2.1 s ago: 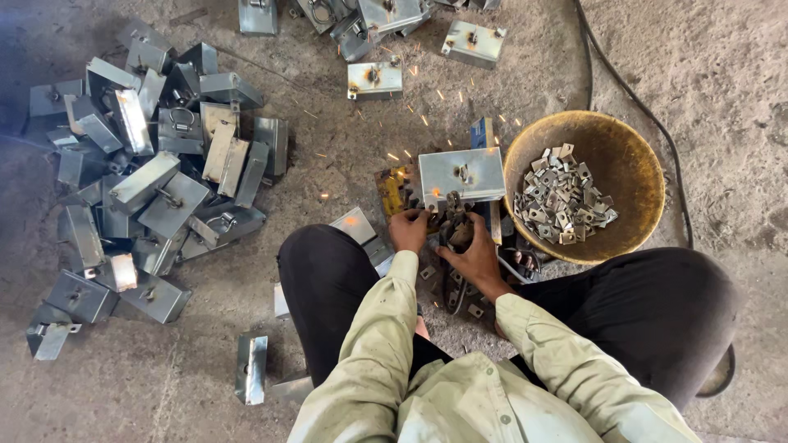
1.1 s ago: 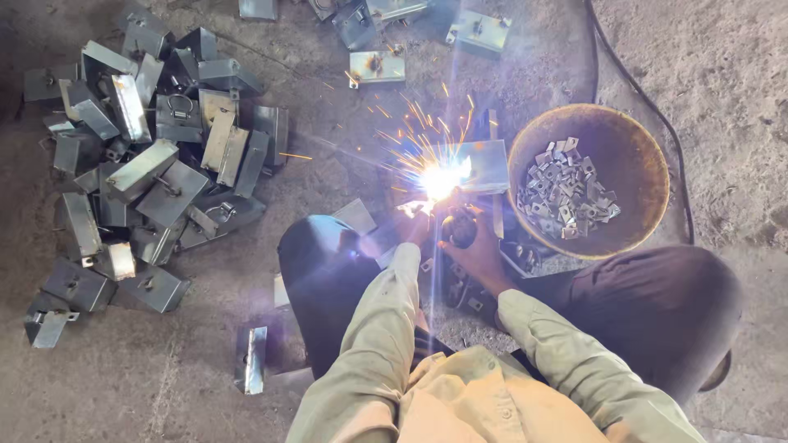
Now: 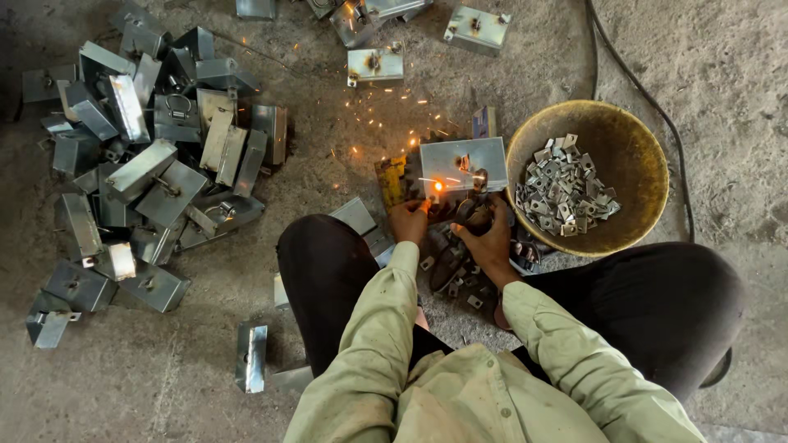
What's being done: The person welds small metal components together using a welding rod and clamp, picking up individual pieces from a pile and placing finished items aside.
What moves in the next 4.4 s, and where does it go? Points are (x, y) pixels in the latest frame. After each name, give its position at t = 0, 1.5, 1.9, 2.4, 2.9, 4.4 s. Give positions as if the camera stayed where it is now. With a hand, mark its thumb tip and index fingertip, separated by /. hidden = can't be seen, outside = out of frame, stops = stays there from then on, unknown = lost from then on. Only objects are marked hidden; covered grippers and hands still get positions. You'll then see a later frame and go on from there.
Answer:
black welding electrode holder: (475, 207) (548, 207) (545, 203) (491, 212) (478, 209) (487, 205)
galvanized metal box: (463, 166) (452, 184) (475, 178) (420, 155) stops
small metal tab with hole: (435, 197) (472, 215) (485, 221) (455, 169) (456, 175) hidden
left hand: (428, 200)/(427, 204) (415, 210)/(413, 207) (442, 203)/(446, 196) (410, 189)/(410, 185) (416, 190)/(417, 186) (417, 190)/(418, 183)
right hand: (454, 225)/(488, 195) (547, 197)/(577, 190) (540, 198)/(571, 190) (470, 231)/(504, 193) (459, 231)/(491, 192) (469, 222)/(491, 191)

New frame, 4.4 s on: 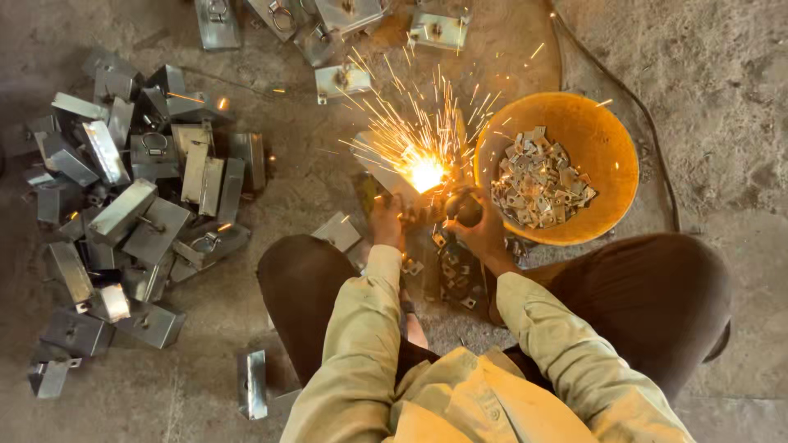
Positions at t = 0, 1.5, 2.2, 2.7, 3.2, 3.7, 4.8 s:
black welding electrode holder: (463, 206) (706, 134) (670, 129) (578, 149) (477, 189) (463, 168) (422, 223)
galvanized metal box: (394, 165) (423, 173) stops
left hand: (397, 198)/(397, 191) (513, 202)/(509, 200) (512, 197)/(513, 193) (406, 238)/(403, 226) (394, 217)/(387, 215) (394, 211)/(391, 212) (397, 211)/(397, 211)
right hand: (447, 224)/(464, 191) (698, 136)/(729, 123) (659, 137)/(691, 121) (572, 151)/(596, 133) (460, 202)/(483, 177) (445, 186)/(477, 154) (411, 246)/(433, 210)

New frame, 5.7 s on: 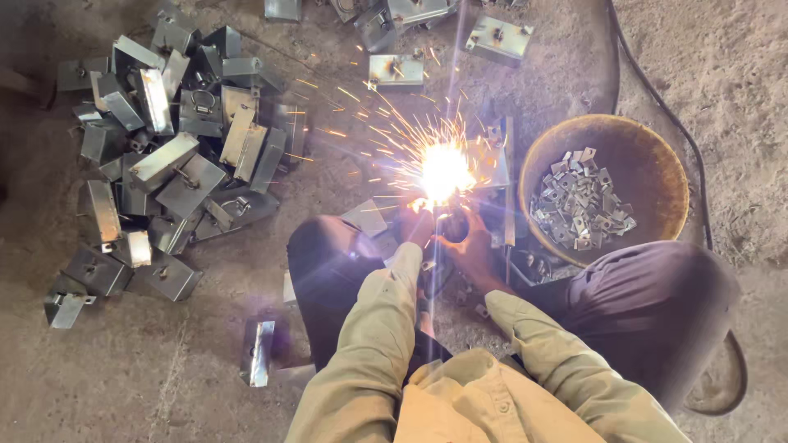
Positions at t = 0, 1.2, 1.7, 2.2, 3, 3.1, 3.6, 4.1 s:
black welding electrode holder: (453, 221) (514, 192) (529, 214) (563, 209) (684, 217) (683, 212) (505, 210) (499, 214)
galvanized metal box: (468, 167) (468, 167) (459, 173) (458, 191) (494, 206) (481, 183) (431, 164) (434, 161)
small metal tab with hole: (490, 135) (490, 135) (490, 139) (445, 148) (417, 143) (413, 142) (394, 138) hidden
small metal tab with hole: (430, 202) (437, 202) (430, 204) (471, 232) (473, 199) (473, 195) (474, 172) hidden
left hand: (427, 205)/(420, 202) (429, 204)/(434, 204) (416, 161)/(388, 150) (407, 196)/(419, 198) (470, 206)/(471, 210) (454, 194)/(460, 192) (425, 187)/(423, 179) (434, 195)/(419, 184)
right hand: (433, 238)/(460, 204) (528, 191)/(512, 187) (541, 208)/(521, 211) (568, 203)/(568, 201) (662, 221)/(712, 220) (659, 220)/(712, 219) (489, 232)/(523, 195) (478, 223)/(501, 192)

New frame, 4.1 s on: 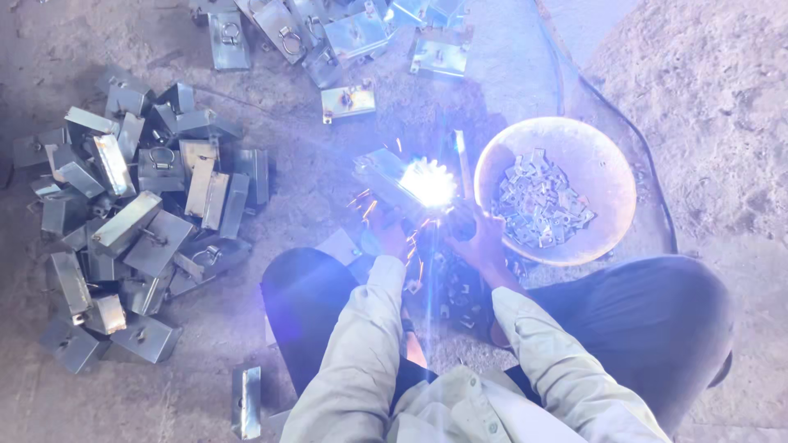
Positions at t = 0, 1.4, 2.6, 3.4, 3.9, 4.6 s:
black welding electrode holder: (461, 221) (467, 219) (494, 200) (496, 198) (498, 214) (501, 174)
galvanized metal box: (394, 180) (404, 175) outside stops
galvanized metal box: (246, 401) (246, 401) (246, 401) (246, 401) (246, 397) (252, 157)
left hand: (399, 212)/(383, 204) (392, 210)/(387, 209) (259, 224)/(232, 217) (259, 420)/outside (277, 412)/(264, 414) (261, 191)/(250, 182)
right hand: (442, 233)/(458, 200) (453, 231)/(476, 196) (487, 210)/(503, 193) (488, 196)/(503, 174) (498, 200)/(509, 187) (496, 198)/(506, 171)

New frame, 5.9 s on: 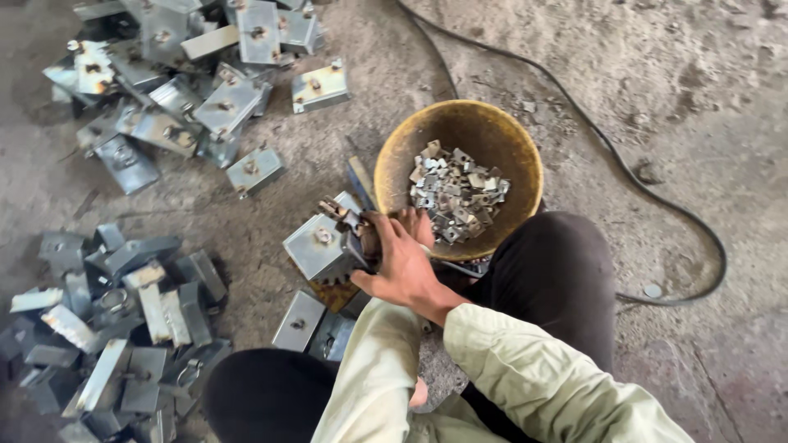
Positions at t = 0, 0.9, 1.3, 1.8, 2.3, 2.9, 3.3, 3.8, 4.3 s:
black welding electrode holder: (357, 234) (366, 255) (348, 286) (343, 290) (342, 289) (344, 294) (343, 293) (351, 277) (366, 264)
small metal tab with hole: hidden (285, 308) (301, 295) (294, 300) (300, 300) (312, 292) (313, 289) (312, 288) (304, 282)
left hand: (428, 229)/(424, 225) (310, 295)/(290, 295) (332, 275)/(333, 277) (326, 280)/(329, 277) (334, 278)/(334, 279) (337, 272)/(345, 276) (340, 268)/(345, 268) (337, 272)/(339, 271) (350, 275)/(351, 279)
right hand: (358, 275)/(372, 210) (360, 277)/(372, 238) (339, 316)/(358, 267) (343, 320)/(349, 274) (341, 318)/(346, 276) (339, 318)/(343, 277) (338, 317)/(339, 277) (351, 302)/(354, 268) (375, 284)/(368, 261)

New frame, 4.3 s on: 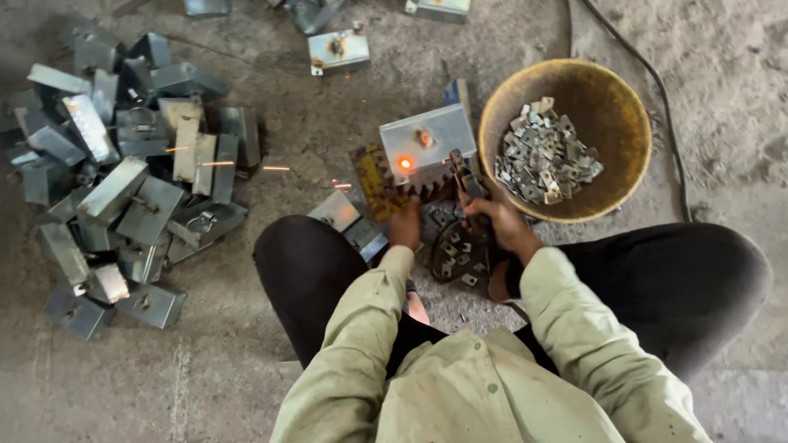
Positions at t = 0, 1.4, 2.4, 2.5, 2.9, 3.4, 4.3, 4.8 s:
black welding electrode holder: (465, 187) (763, 231) (704, 123) (587, 137) (499, 124) (540, 152) (479, 137) (465, 122)
thin welding rod: hidden hidden (481, 281) (469, 253) (385, 120) (396, 144) (331, 175) (325, 149)
left hand: (418, 199)/(412, 204) (524, 291)/(548, 280) (480, 242)/(487, 238) (482, 205)/(486, 193) (395, 126)/(396, 112) (434, 130)/(436, 126) (370, 159)/(373, 147) (368, 135)/(369, 121)
right hand: (471, 208)/(465, 186) (785, 254)/(731, 204) (650, 136)/(672, 119) (559, 148)/(593, 120) (483, 142)/(516, 108) (523, 187)/(525, 152) (475, 174)/(470, 139) (462, 160)/(470, 122)

